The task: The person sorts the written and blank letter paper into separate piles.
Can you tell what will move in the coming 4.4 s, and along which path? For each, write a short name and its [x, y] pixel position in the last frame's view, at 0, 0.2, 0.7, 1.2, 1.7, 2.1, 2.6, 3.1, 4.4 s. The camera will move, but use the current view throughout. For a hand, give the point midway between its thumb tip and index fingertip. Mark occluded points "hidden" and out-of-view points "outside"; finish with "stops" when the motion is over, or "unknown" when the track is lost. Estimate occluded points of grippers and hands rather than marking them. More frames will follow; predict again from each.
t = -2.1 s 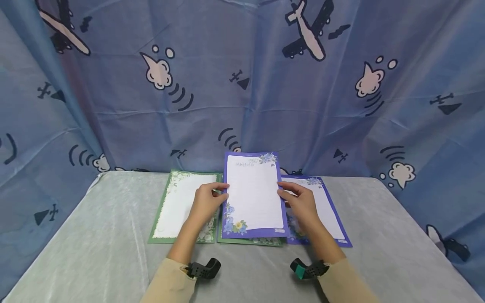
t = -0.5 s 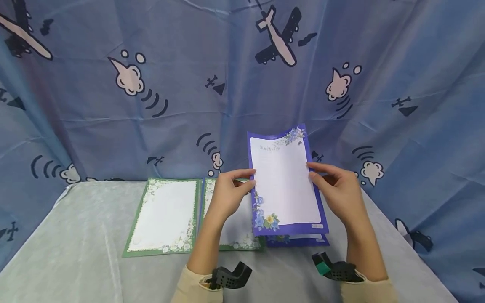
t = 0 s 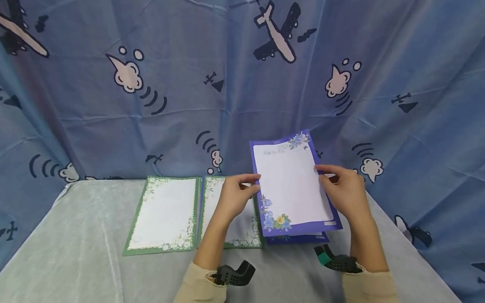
purple-bordered written letter paper: [293, 183] [287, 189] [282, 193] [280, 198] [283, 204] [280, 205] stops
left hand: [268, 182] [269, 185] [270, 192] [270, 198] [270, 206] [272, 209] [272, 207] [273, 207] [220, 204]
right hand: [327, 172] [323, 176] [319, 183] [316, 190] [315, 195] [313, 196] [317, 198] [314, 197] [313, 196]

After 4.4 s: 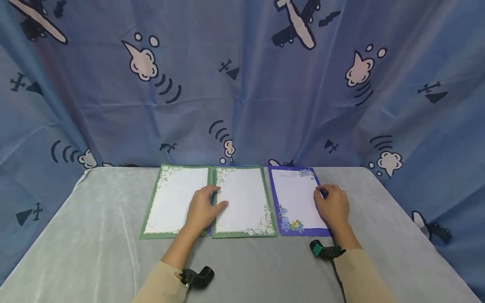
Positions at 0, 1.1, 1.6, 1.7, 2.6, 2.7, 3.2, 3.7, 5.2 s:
green-bordered blank letter paper: [243, 200] [242, 201] [241, 200] [242, 200] [243, 195] [243, 195] [245, 188] [244, 184] [205, 163]
left hand: [233, 194] [231, 196] [230, 197] [229, 195] [230, 190] [230, 189] [228, 185] [225, 179] [182, 160]
right hand: [327, 190] [325, 190] [303, 187] [292, 186] [275, 193] [276, 192] [279, 184] [281, 180] [249, 154]

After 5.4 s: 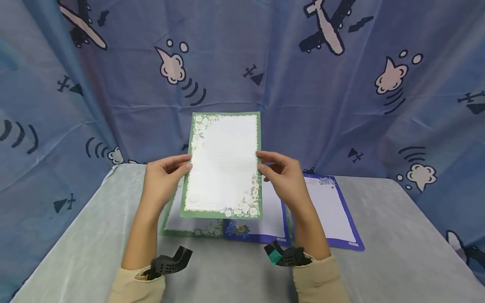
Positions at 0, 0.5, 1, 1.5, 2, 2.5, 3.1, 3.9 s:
green-bordered blank letter paper: [224, 164] [214, 166] [212, 173] [209, 175] [205, 187] [199, 196] [198, 197] [198, 201]
left hand: [200, 161] [192, 159] [191, 167] [191, 168] [189, 175] [185, 183] [184, 187] [187, 193]
right hand: [266, 160] [255, 164] [249, 173] [246, 176] [241, 183] [233, 192] [229, 199] [229, 196]

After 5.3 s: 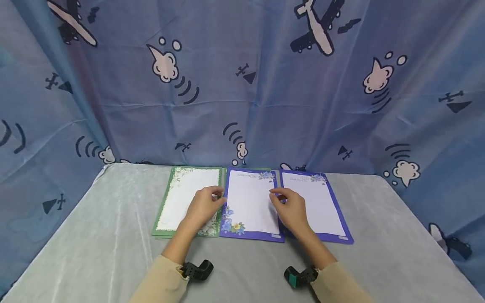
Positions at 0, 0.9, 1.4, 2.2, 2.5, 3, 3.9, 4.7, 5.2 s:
purple-bordered written letter paper: [252, 203] [254, 203] [253, 202] [257, 192] [263, 189] [281, 178] [304, 178] [313, 184] [314, 193]
left hand: [234, 194] [237, 200] [237, 201] [239, 193] [242, 185] [261, 169] [282, 173] [296, 187] [296, 194]
right hand: [278, 193] [285, 198] [283, 198] [288, 189] [295, 185] [314, 180] [336, 172] [345, 174] [342, 182]

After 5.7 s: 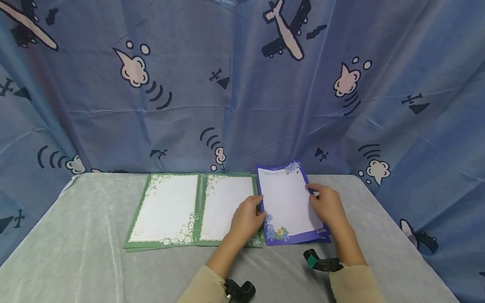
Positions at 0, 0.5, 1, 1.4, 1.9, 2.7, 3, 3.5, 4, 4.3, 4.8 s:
left hand: [272, 204] [273, 209] [276, 212] [277, 212] [269, 208] [217, 206] stops
right hand: [317, 190] [317, 196] [317, 199] [317, 199] [316, 199] [317, 199] [314, 199] [276, 194] [261, 205] stops

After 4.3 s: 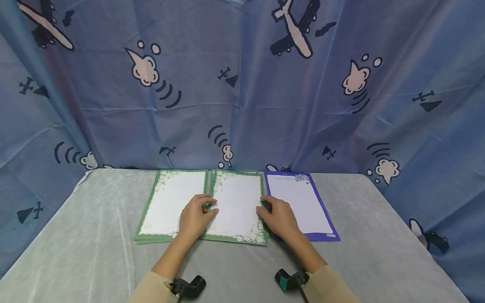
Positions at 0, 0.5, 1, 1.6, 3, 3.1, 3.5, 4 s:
green-bordered blank letter paper: [236, 206] [236, 207] [236, 206] [236, 201] [237, 191] [235, 190] [223, 181] [196, 169]
left hand: [226, 205] [226, 205] [226, 206] [226, 205] [221, 190] [219, 188] [205, 179] [180, 169]
right hand: [266, 204] [265, 205] [266, 202] [264, 202] [268, 192] [267, 190] [255, 179] [228, 163]

